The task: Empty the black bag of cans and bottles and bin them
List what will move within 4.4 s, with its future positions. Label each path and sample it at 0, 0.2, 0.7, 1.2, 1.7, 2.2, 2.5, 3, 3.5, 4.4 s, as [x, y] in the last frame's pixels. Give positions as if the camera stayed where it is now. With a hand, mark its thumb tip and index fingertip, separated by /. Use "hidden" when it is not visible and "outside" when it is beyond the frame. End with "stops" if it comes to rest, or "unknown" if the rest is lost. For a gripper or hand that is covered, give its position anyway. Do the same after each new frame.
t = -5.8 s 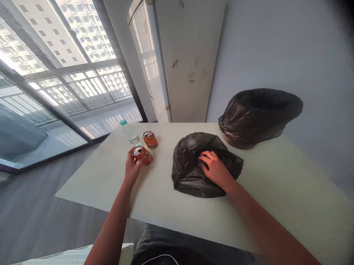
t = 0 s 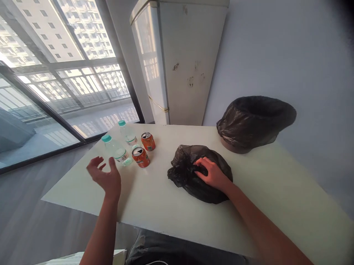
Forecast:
loose black plastic bag: [198, 174] [197, 174] [192, 164] [186, 179] [181, 182] [182, 189] [172, 185] [174, 191] [185, 206] [217, 189]
left hand: [115, 159]/[99, 156] [145, 166]/[144, 164] [151, 161]/[153, 161] [139, 165]/[141, 164] [165, 174]/[170, 167] [175, 184]/[183, 182] [199, 189]/[197, 167] [194, 184]/[197, 181] [228, 198]/[222, 198] [213, 216]/[207, 224]
right hand: [198, 171]/[195, 167] [199, 168]/[199, 168] [222, 153]/[228, 158] [220, 151]/[215, 154] [196, 170]/[193, 164] [197, 176]/[192, 172] [198, 172]/[197, 173] [210, 171]/[214, 170] [218, 186]/[225, 188] [259, 140]/[249, 152]

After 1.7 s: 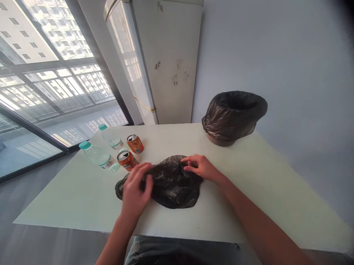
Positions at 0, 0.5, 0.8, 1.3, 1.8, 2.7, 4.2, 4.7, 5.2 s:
loose black plastic bag: [169, 183] [171, 189] [159, 186] [161, 193] [171, 206] [202, 184] [179, 169] [184, 164] [187, 159]
left hand: [151, 177]/[156, 169] [164, 185]/[171, 181] [187, 186]/[182, 165] [183, 183]/[186, 179] [213, 191]/[209, 193] [201, 212]/[196, 220] [175, 176]/[177, 175] [177, 168]/[180, 167] [178, 160]/[182, 159]
right hand: [184, 168]/[181, 163] [185, 174]/[180, 171] [185, 170]/[184, 171] [195, 168]/[198, 167] [201, 182]/[208, 183] [235, 133]/[229, 145] [184, 177]/[176, 159] [201, 163]/[194, 163] [190, 162]/[190, 157]

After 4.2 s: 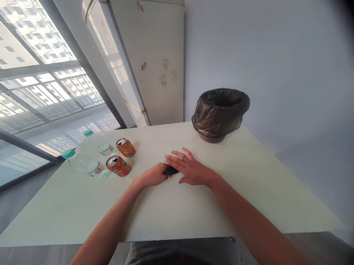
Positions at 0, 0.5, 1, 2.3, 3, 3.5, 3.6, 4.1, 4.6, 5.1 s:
loose black plastic bag: [171, 170] [174, 164] [175, 158] [158, 154] [162, 171] [160, 165] [162, 167] [165, 166] [205, 159] [301, 188]
left hand: [167, 177]/[170, 176] [168, 169]/[171, 168] [169, 160]/[174, 159] [174, 163]/[178, 159] [168, 160]/[181, 171] [173, 170]/[179, 162] [175, 174]/[181, 166] [181, 171]/[178, 171] [177, 164]/[184, 163] [182, 171]/[185, 173]
right hand: [176, 177]/[167, 160] [192, 161]/[185, 162] [182, 162]/[181, 156] [185, 149]/[178, 144] [172, 163]/[168, 164] [172, 171]/[168, 154] [169, 165]/[170, 159] [168, 171]/[166, 156] [200, 149]/[195, 152] [264, 182]/[257, 170]

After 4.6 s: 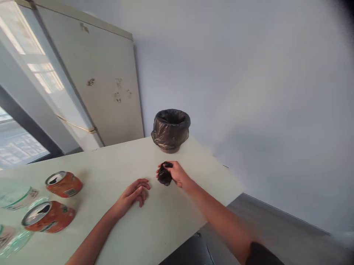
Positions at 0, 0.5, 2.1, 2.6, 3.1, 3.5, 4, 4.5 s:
loose black plastic bag: [165, 174] [218, 176] [214, 187] stops
clear plastic bottle with teal cap: [8, 239] [8, 239] [8, 239] [8, 239] [82, 212] [170, 210] [175, 165] [146, 198]
left hand: [142, 186]/[149, 182] [147, 191]/[151, 192] [53, 244]/[66, 244] outside [55, 264]/outside [168, 241]/[151, 209] [130, 222]/[131, 231] [140, 230]/[125, 207]
right hand: [162, 164]/[158, 168] [209, 177]/[204, 169] unknown

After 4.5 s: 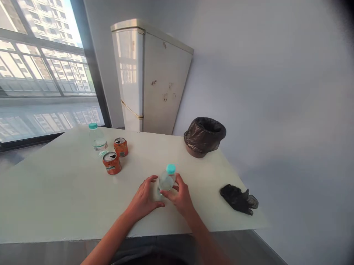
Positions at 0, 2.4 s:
clear plastic bottle with teal cap: [166, 182] [134, 124]
small brown waste bin: [204, 138] [164, 156]
dark translucent bin liner: [205, 135] [165, 153]
left hand: [161, 200]/[156, 178] [154, 135]/[135, 121]
right hand: [160, 190]/[166, 176] [182, 158]/[180, 160]

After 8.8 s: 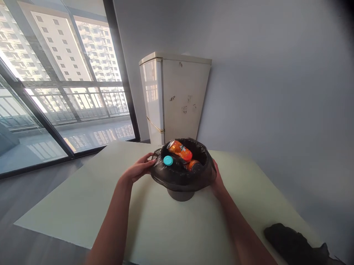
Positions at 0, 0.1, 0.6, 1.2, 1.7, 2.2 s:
dark translucent bin liner: [184, 171] [181, 168] [178, 161] [189, 148] [189, 154] [186, 150]
left hand: [157, 159]/[158, 156] [151, 152]/[151, 145] [140, 145]/[142, 135] [129, 122]/[131, 125] [111, 122]/[118, 124] [159, 132]/[165, 127]
right hand: [205, 167]/[209, 154] [210, 171]/[213, 158] [206, 168]/[206, 165] [259, 129]/[256, 129] [265, 134]/[270, 132] [211, 141]/[206, 133]

